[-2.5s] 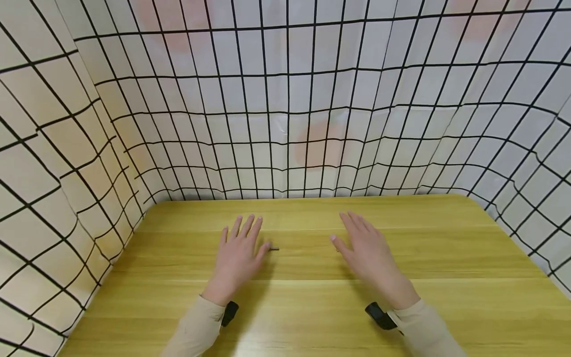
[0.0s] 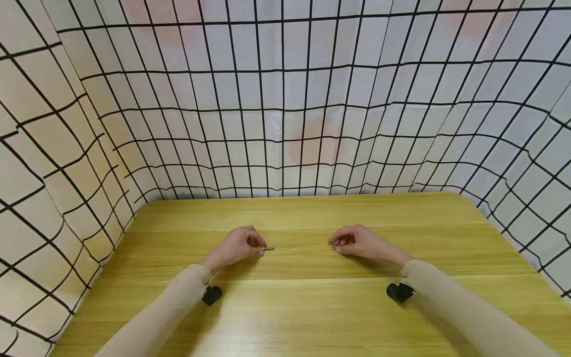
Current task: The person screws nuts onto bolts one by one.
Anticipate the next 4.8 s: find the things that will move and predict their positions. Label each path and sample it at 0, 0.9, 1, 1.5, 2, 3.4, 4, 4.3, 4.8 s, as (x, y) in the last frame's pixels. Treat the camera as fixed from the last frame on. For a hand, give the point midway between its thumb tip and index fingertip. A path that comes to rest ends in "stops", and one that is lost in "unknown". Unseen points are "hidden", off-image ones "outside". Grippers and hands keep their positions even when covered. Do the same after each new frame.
small metal bolt: (269, 249) (268, 249) (268, 248) (268, 248) (268, 244) (267, 228) (266, 230) (265, 230) (264, 225)
small metal nut: (334, 248) (333, 248) (333, 248) (333, 247) (333, 247) (334, 239) (333, 234) (331, 230) (330, 223)
left hand: (277, 248) (276, 247) (276, 247) (276, 246) (275, 243) (273, 229) (273, 230) (272, 229) (271, 225)
right hand: (342, 245) (342, 246) (342, 246) (342, 246) (342, 246) (344, 239) (342, 234) (340, 229) (339, 224)

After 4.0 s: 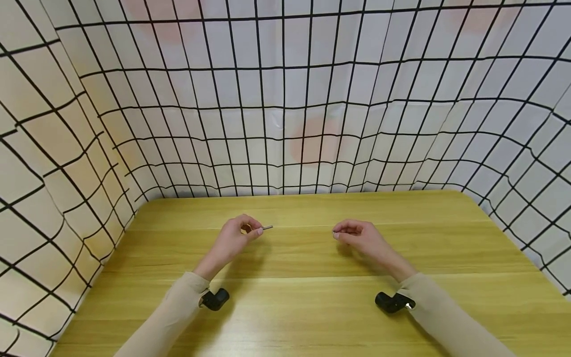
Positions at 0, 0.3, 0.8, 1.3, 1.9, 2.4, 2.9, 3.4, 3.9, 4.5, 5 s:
small metal bolt: (267, 228) (266, 228) (265, 223) (266, 218) (270, 218) (277, 218) (284, 220) (289, 221) (290, 223) (290, 224) (294, 226)
small metal nut: (335, 232) (332, 228) (332, 222) (326, 218) (320, 217) (315, 216) (306, 218) (300, 220) (297, 222) stops
left hand: (274, 228) (273, 227) (272, 223) (273, 220) (278, 219) (284, 218) (290, 220) (295, 220) (296, 222) stops
right hand: (343, 232) (341, 227) (340, 222) (336, 219) (330, 218) (325, 217) (316, 218) (310, 219) (308, 221) (308, 224) (310, 226)

